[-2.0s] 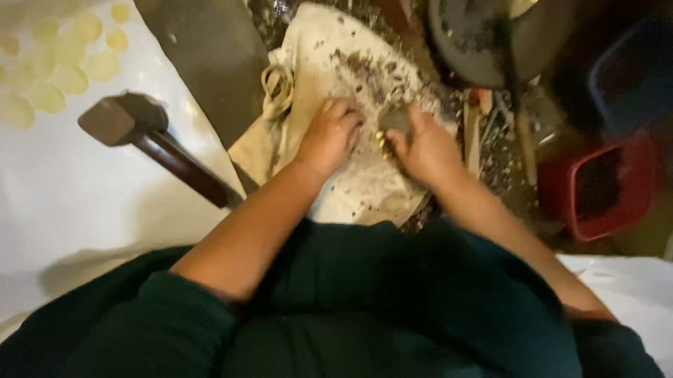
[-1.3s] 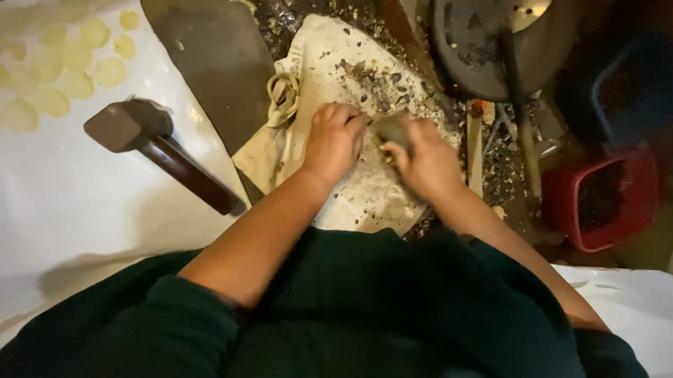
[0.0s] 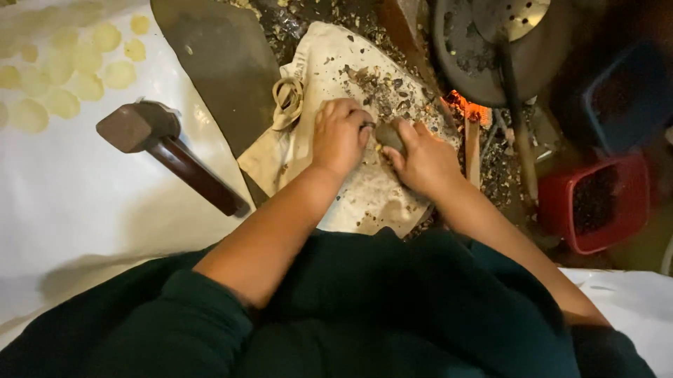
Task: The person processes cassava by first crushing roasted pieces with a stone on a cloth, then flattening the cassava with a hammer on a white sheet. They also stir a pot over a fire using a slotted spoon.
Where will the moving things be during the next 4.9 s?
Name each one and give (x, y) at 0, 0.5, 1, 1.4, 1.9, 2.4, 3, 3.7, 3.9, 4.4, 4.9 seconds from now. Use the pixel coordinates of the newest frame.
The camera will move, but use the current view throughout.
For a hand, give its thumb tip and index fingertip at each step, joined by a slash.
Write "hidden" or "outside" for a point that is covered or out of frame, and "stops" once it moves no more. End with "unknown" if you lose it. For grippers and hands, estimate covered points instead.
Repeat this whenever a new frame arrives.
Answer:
round grey stone: (391, 136) (393, 134) (398, 146) (397, 128) (399, 144) (400, 135) (372, 128) (408, 134) (429, 142) (436, 150) (436, 150)
left hand: (368, 134)/(368, 125) (359, 138)/(364, 125) (373, 138)/(373, 130) (356, 139)/(362, 124) (373, 140)/(373, 130) (351, 133)/(357, 123) (351, 138)/(362, 114) (354, 138)/(359, 132) (369, 137)/(368, 138) (391, 151)/(384, 149) (397, 178)/(393, 165)
right hand: (388, 155)/(396, 127) (383, 147)/(398, 126) (394, 160)/(400, 133) (382, 142)/(399, 117) (394, 159)/(406, 135) (389, 142)/(407, 124) (370, 142)/(385, 115) (400, 151)/(410, 121) (420, 161)/(432, 127) (390, 172)/(395, 152) (397, 169)/(394, 181)

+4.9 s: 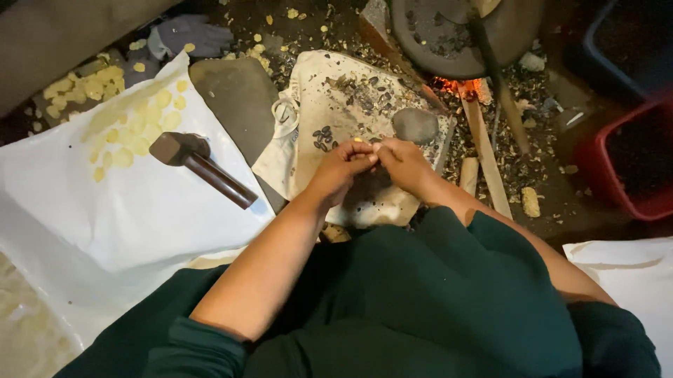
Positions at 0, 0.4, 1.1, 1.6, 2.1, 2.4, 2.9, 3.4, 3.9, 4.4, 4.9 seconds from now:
hammer with brown handle: (198, 165) (198, 165) (198, 165) (198, 165) (198, 165) (198, 165) (198, 165) (198, 165) (203, 166) (207, 81) (225, 107)
white plastic sheet with yellow chips: (126, 178) (126, 178) (126, 178) (126, 178) (126, 178) (126, 178) (126, 178) (126, 178) (126, 178) (85, 206) (83, 203)
handful of yellow kernels: (367, 147) (367, 147) (367, 147) (367, 147) (364, 147) (352, 147) (333, 148) (324, 135) (93, 169) hidden hidden
left hand: (377, 156)/(374, 147) (355, 160)/(361, 156) (360, 180)/(366, 193) (320, 142)/(325, 153) (337, 147)/(339, 145) (355, 140)/(366, 139) (331, 129)/(340, 138) (335, 110)/(347, 110) (83, 145)/(102, 137) (197, 122)/(194, 120) (181, 147)/(172, 139)
right hand: (373, 148)/(378, 162) (386, 138)/(396, 141) (379, 151)/(378, 147) (378, 159)/(376, 157) (372, 147)/(372, 142) (375, 156)/(372, 151) (365, 155)/(366, 150) (378, 112)/(378, 94) (184, 194)/(202, 162) (175, 109)/(202, 106) (199, 128)/(225, 119)

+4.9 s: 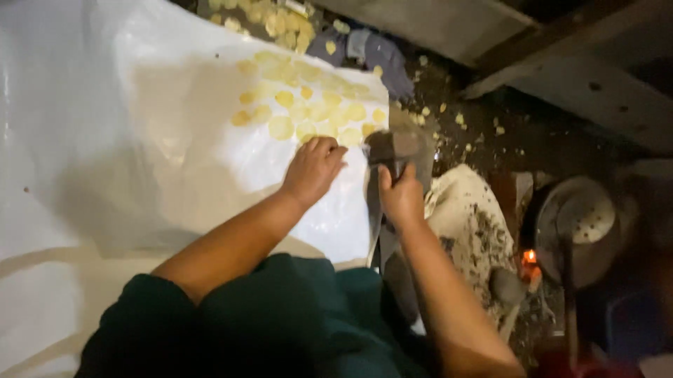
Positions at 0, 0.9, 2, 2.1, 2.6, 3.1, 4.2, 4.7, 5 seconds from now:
hammer with brown handle: (394, 160) (463, 155) (351, 154) (354, 158) (368, 145) (402, 114) (318, 140) (297, 154) (298, 152)
white plastic sheet with yellow chips: (216, 142) (206, 146) (187, 154) (192, 158) (190, 157) stops
left hand: (341, 164)/(341, 151) (339, 163)/(338, 156) (298, 160)/(300, 153) (299, 157)/(299, 152) (295, 160)/(293, 153) (282, 157)/(278, 129) (256, 161)/(257, 156) (236, 165)/(237, 157) (232, 158)/(237, 146)
right hand: (378, 168)/(396, 174) (401, 165)/(405, 178) (337, 172)/(357, 172) (338, 166)/(356, 170) (351, 169)/(354, 173) (371, 146)/(376, 154) (292, 157)/(310, 163) (283, 178)/(303, 173) (274, 170)/(291, 163)

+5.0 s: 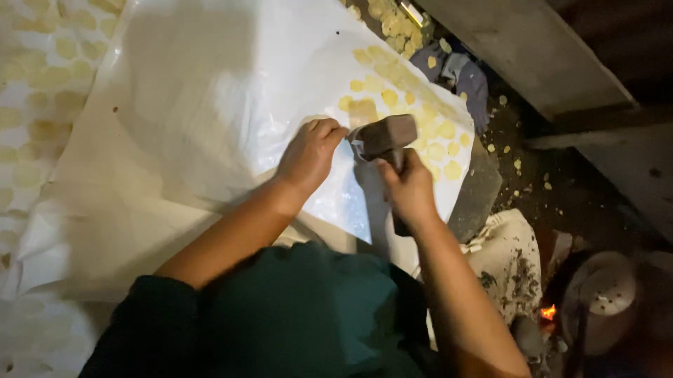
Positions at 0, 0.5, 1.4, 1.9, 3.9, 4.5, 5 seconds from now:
hammer with brown handle: (388, 151) (372, 126) (349, 131) (357, 117) (439, 240) stops
long-handled slotted spoon: (585, 323) (585, 323) (585, 323) (585, 323) (609, 331) (591, 343) (632, 369)
white plastic sheet with yellow chips: (279, 126) (279, 122) (273, 122) (274, 117) (440, 192) stops
left hand: (339, 139)/(349, 129) (335, 131)/(338, 118) (298, 132)/(301, 108) (298, 134)/(306, 118) (271, 263)/(279, 276) unknown
right hand: (382, 163)/(395, 161) (380, 140)/(395, 132) (347, 148)/(366, 142) (351, 135)/(373, 130) outside/(588, 372) outside outside

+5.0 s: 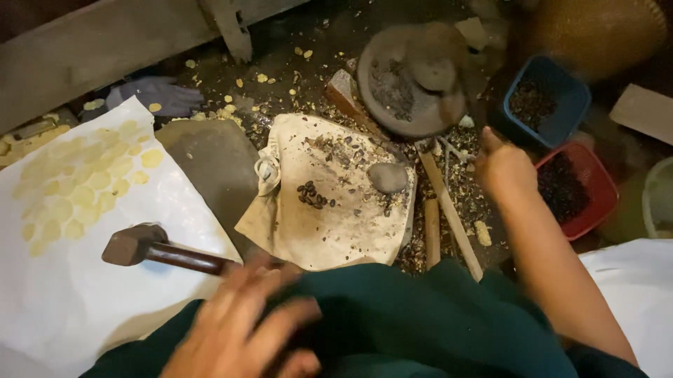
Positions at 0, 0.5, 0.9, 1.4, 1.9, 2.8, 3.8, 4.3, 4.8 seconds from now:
round grey stone: (387, 177) (387, 177) (387, 177) (387, 177) (387, 177) (387, 177) (359, 179) (349, 178) (330, 186)
long-handled slotted spoon: (457, 100) (430, 101) (464, 93) (439, 107) (427, 104) (431, 115) stops
left hand: (307, 362)/(311, 300) (269, 359)/(280, 286) (267, 357)/(278, 288) (266, 357)/(278, 288) (268, 361)/(280, 293) (309, 207)/(306, 197) (328, 202)/(323, 186) (321, 194)/(318, 188) (320, 195)/(317, 182)
right hand: (481, 159)/(484, 129) (463, 162)/(461, 145) (477, 155)/(479, 133) (474, 177)/(471, 149) (459, 163)/(460, 145) (383, 216)/(388, 213) (355, 189)/(356, 164) (349, 195)/(351, 179) (335, 198)/(331, 172)

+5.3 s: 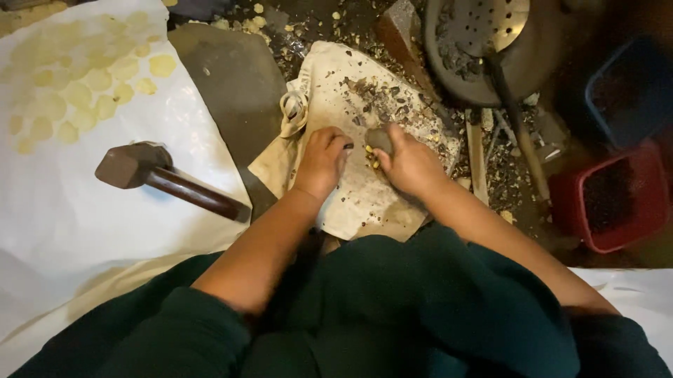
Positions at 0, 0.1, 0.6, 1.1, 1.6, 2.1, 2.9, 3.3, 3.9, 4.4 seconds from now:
round grey stone: (380, 141) (375, 146) (372, 139) (388, 138) (371, 156) (399, 144) (403, 144) (380, 135) (386, 135) (375, 134)
left hand: (348, 147)/(351, 142) (351, 144)/(352, 141) (352, 152)/(352, 136) (350, 147)/(352, 141) (351, 146)/(351, 138) (349, 147)/(352, 140) (362, 155)/(360, 139) (346, 150)/(350, 140) (362, 152)/(357, 137) (342, 153)/(345, 139)
right hand: (375, 156)/(385, 135) (376, 166)/(380, 142) (374, 159)/(379, 129) (381, 147)/(394, 127) (371, 173)/(370, 145) (389, 147)/(408, 132) (397, 159)/(405, 133) (375, 152)/(381, 125) (380, 151)/(389, 124) (370, 152)/(379, 127)

